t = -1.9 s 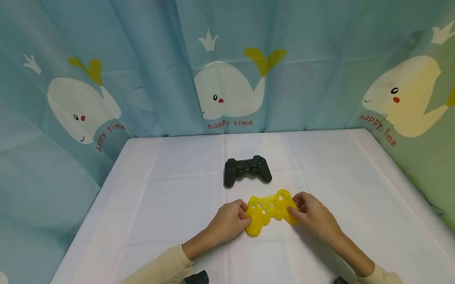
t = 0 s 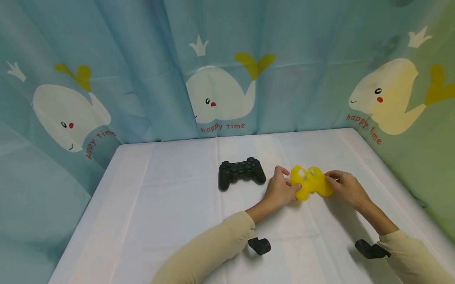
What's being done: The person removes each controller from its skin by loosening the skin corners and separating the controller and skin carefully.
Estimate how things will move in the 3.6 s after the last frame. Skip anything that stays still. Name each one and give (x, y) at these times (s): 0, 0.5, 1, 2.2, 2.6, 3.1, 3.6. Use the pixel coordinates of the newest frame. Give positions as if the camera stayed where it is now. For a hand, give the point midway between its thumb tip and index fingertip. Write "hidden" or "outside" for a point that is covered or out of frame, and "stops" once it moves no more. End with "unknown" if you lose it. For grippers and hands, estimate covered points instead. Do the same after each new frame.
left hand: (296, 180) (292, 179) (292, 184) (292, 191) (239, 157) (221, 172) (225, 177)

